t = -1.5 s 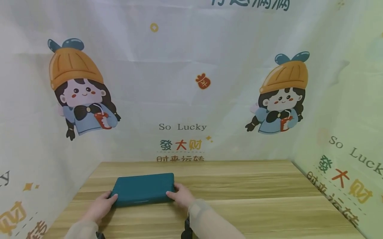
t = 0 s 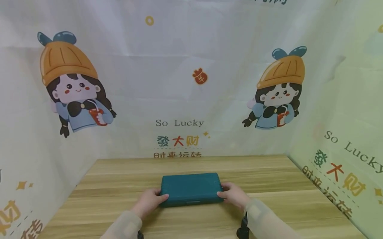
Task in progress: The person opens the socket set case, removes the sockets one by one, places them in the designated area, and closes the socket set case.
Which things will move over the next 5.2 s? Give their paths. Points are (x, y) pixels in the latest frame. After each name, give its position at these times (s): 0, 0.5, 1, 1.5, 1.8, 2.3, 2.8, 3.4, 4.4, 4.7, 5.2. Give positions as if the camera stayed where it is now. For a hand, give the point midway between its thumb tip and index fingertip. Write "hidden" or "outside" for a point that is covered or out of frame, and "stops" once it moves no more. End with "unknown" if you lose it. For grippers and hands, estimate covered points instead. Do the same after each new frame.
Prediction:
left hand: (163, 187) (171, 185) (182, 187) stops
right hand: (212, 184) (214, 184) (205, 189) (190, 195) (189, 194) (189, 196) (191, 197) (189, 198) (199, 196) (203, 188) (202, 188)

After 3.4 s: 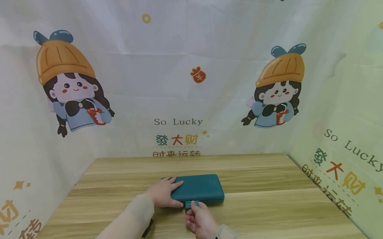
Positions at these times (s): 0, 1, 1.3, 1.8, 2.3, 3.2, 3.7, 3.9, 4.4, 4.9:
teal plastic socket set case: (194, 189) (192, 191) (191, 192) (191, 193) (190, 196) (189, 188) (189, 186) (190, 185) (189, 188) (188, 192)
left hand: (180, 187) (178, 188) (178, 189) (178, 187) (173, 176) (175, 207) (176, 214) (175, 215) (172, 220) (172, 221)
right hand: (188, 197) (198, 195) (201, 187) (200, 187) (200, 175) (199, 160) (202, 153) (207, 152) (207, 152) (208, 162)

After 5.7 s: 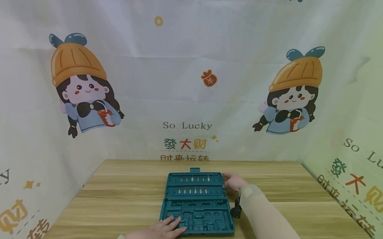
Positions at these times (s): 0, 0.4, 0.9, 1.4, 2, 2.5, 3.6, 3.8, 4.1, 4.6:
right hand: (216, 176) (214, 177) (211, 186) (212, 213) (213, 212) (212, 212) (209, 177) (206, 168) (202, 171) (203, 174)

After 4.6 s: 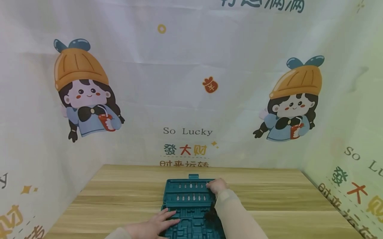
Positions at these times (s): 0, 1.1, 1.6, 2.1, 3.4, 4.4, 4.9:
small silver bit socket: (208, 185) (209, 182) (218, 178) (227, 182) (228, 189) stops
right hand: (202, 180) (203, 176) (211, 173) (221, 180) (222, 184) (202, 176) (197, 180)

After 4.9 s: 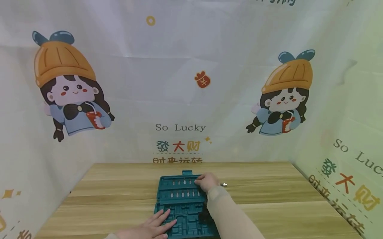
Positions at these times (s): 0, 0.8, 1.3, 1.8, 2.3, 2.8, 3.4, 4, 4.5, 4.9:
small silver bit socket: (196, 181) (195, 182) (195, 182) (195, 181) (197, 176) (205, 171) (220, 175) (225, 187) stops
right hand: (191, 176) (190, 178) (191, 177) (191, 176) (191, 174) (199, 169) (213, 173) (218, 183) stops

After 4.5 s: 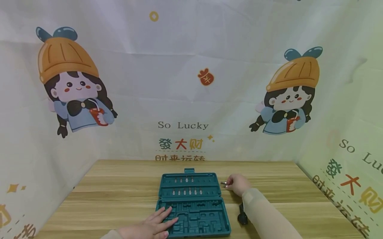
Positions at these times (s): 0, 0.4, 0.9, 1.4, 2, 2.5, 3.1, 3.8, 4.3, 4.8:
right hand: (220, 182) (220, 182) (209, 171) (192, 168) (188, 174) (188, 175) (188, 175) (188, 175) (188, 174) (188, 172)

